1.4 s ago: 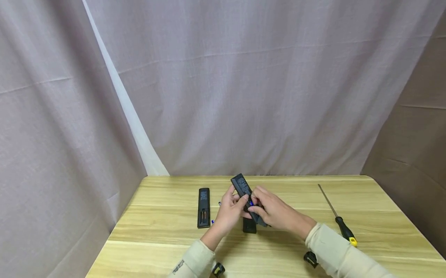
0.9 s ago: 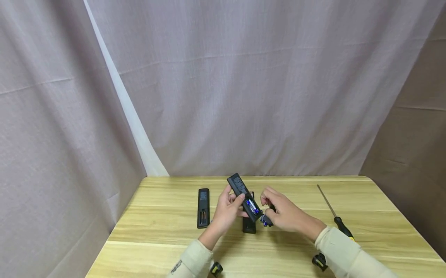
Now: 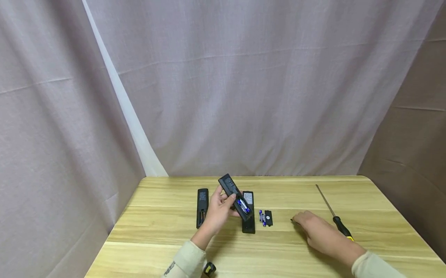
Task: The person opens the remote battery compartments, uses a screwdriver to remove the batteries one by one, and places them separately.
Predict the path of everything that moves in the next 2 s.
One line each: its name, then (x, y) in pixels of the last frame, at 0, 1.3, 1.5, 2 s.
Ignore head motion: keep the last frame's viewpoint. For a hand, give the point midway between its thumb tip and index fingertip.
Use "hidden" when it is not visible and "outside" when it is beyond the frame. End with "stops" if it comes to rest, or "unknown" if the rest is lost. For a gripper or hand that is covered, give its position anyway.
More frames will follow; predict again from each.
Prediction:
long black battery cover: (293, 221) (302, 217) (305, 213) hidden
right hand: (303, 223) (310, 222) (311, 217) unknown

